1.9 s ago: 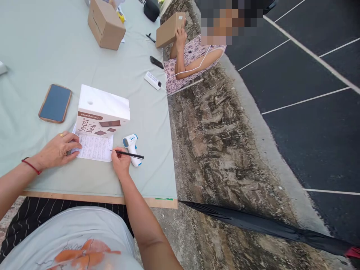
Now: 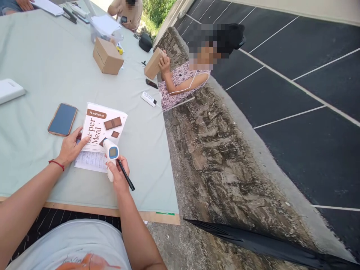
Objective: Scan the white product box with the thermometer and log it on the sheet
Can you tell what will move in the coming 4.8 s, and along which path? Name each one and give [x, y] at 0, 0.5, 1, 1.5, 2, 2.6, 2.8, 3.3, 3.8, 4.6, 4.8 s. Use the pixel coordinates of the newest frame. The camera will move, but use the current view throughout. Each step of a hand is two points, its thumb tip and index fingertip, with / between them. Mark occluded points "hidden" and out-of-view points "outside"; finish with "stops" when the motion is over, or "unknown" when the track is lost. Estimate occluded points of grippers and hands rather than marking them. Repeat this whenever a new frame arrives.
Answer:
white and blue infrared thermometer: [111, 157] [110, 157] [110, 157] [133, 158] [129, 156] [132, 157] stops
black pen: [125, 175] [124, 174] [123, 173] [144, 187] [131, 168] [130, 172] [131, 173] [129, 176] [127, 176] stops
left hand: [89, 137]/[87, 128] [90, 136]/[88, 129] [93, 142]/[85, 127] [92, 143]/[83, 124] [87, 139]/[79, 133] [104, 162]/[102, 164] [103, 165]/[101, 164] [103, 171]/[103, 168] stops
right hand: [110, 163]/[115, 159] [107, 162]/[113, 159] [107, 161]/[112, 158] [130, 165]/[134, 160] [126, 160]/[130, 157] [117, 160]/[117, 159] [116, 163]/[116, 164] [115, 166]/[115, 168] stops

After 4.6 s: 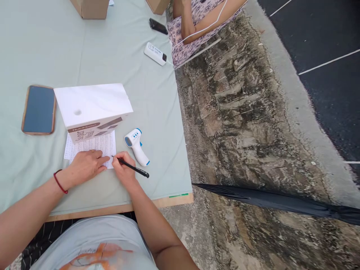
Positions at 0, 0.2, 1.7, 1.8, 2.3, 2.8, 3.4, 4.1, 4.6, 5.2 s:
white and blue infrared thermometer: [137, 146] [137, 146] [137, 146] [137, 146] [137, 146] [137, 146] [137, 146] [133, 143] [124, 144] [105, 150]
black pen: [131, 167] [131, 167] [134, 167] [133, 167] [132, 166] [135, 169] [120, 172] [118, 166] stops
left hand: [103, 166]/[104, 161] [103, 166]/[104, 161] [103, 165]/[105, 160] [103, 165]/[105, 160] [103, 165]/[105, 160] [94, 147]/[93, 147] [81, 131]/[63, 106] [82, 128]/[67, 111] [82, 125]/[77, 111] [83, 126]/[77, 111]
right hand: [116, 158]/[116, 160] [116, 158]/[116, 161] [117, 159]/[117, 160] [117, 158]/[117, 161] [118, 158]/[118, 161] [122, 153]/[119, 150] [120, 155]/[118, 146] [132, 151]/[135, 143] [126, 152]/[117, 152] [103, 155]/[98, 152]

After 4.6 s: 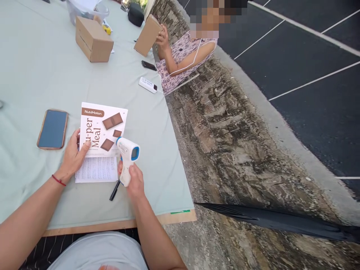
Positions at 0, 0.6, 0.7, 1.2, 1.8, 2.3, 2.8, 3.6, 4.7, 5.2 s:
white Su-per Meal product box: [103, 130] [103, 129] [102, 129] [102, 129] [102, 130] [99, 130] [105, 127] [97, 122] stops
white and blue infrared thermometer: [127, 157] [111, 163] [111, 162] [112, 163] [113, 163] [133, 162] [138, 155] [141, 161] stops
black pen: [116, 187] [116, 187] [116, 187] [116, 187] [116, 187] [116, 187] [116, 187] [116, 186] [136, 175] [135, 176]
left hand: [91, 141]/[87, 129] [92, 141]/[86, 129] [91, 141]/[85, 129] [91, 141]/[86, 129] [95, 146]/[85, 130] [94, 144]/[84, 129] [95, 148]/[81, 124] [107, 168]/[111, 163] [109, 177]/[110, 171] [109, 177]/[110, 171]
right hand: [129, 165]/[120, 166] [108, 167]/[103, 165] [109, 167]/[102, 164] [109, 167]/[103, 165] [111, 169]/[106, 168] [129, 166]/[125, 164] [132, 163]/[140, 155] [127, 181]/[123, 182] [118, 172]/[119, 175] [118, 174]/[118, 176]

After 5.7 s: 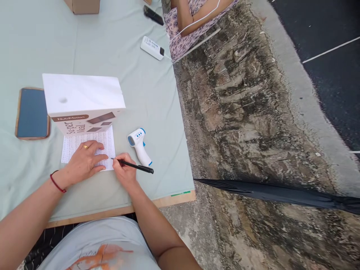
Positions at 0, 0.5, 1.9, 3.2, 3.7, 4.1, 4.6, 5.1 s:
white Su-per Meal product box: [84, 103] [84, 103] [84, 103] [89, 108] [90, 114] [87, 112] [86, 112] [82, 109]
white and blue infrared thermometer: [139, 146] [139, 146] [139, 146] [135, 141] [104, 151] [101, 149] [100, 151] [98, 144]
black pen: [133, 165] [133, 166] [134, 166] [108, 182] stops
left hand: [105, 165]/[106, 159] [105, 165]/[106, 159] [104, 164]/[106, 158] [86, 132]/[63, 107] [79, 128]/[70, 113] [79, 126]/[73, 112] [80, 129]/[69, 111] [83, 127]/[74, 108]
right hand: [115, 160]/[116, 163] [115, 160]/[116, 163] [117, 160]/[117, 163] [132, 147]/[136, 142] [102, 154]/[102, 157] [99, 152]/[98, 154] [96, 152]/[95, 153] [95, 145]/[91, 144]

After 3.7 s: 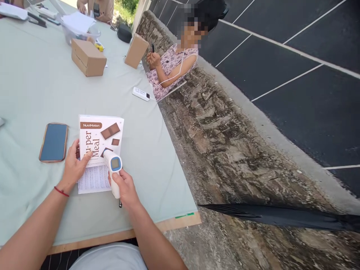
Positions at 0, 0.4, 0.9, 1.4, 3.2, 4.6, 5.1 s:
white Su-per Meal product box: [101, 140] [99, 139] [97, 139] [94, 136] [103, 127] [98, 127] [98, 127]
white and blue infrared thermometer: [114, 170] [111, 169] [110, 170] [109, 163] [140, 165] stops
black pen: [120, 197] [120, 197] [120, 197] [120, 197] [120, 197] [145, 180] [140, 184]
left hand: [92, 151]/[84, 139] [93, 149]/[87, 139] [93, 152]/[84, 138] [96, 151]/[87, 136] [96, 151]/[83, 129] [112, 180]/[113, 166] [112, 182]/[114, 166]
right hand: [111, 173]/[110, 177] [109, 172]/[106, 175] [106, 171]/[103, 174] [107, 164]/[101, 164] [137, 171]/[142, 165] [127, 175]/[126, 173] [122, 180]/[123, 183]

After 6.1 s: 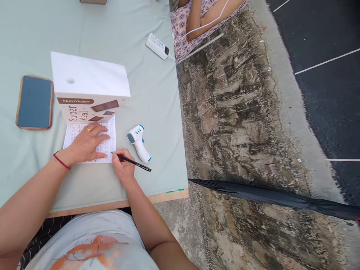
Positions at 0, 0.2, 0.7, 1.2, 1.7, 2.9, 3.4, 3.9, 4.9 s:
white Su-per Meal product box: [90, 89] [90, 89] [90, 89] [90, 89] [90, 89] [90, 89] [90, 89] [92, 92] [95, 98]
white and blue infrared thermometer: [138, 143] [138, 143] [138, 143] [138, 143] [138, 143] [138, 143] [137, 139] [138, 140] [108, 140]
black pen: [132, 161] [132, 161] [133, 161] [133, 161] [133, 161] [135, 165] [120, 161] [120, 161] hidden
left hand: [105, 155]/[108, 139] [105, 155]/[108, 139] [105, 155]/[108, 139] [105, 154]/[108, 139] [105, 155]/[108, 139] [107, 151]/[108, 139] [82, 117]/[46, 84] unknown
right hand: [114, 155]/[114, 156] [114, 155]/[114, 157] [115, 155]/[115, 156] [115, 155]/[116, 156] [116, 155]/[116, 156] [119, 153]/[118, 154] [132, 151]/[127, 142] [132, 144]/[132, 141] [106, 145]/[101, 142]

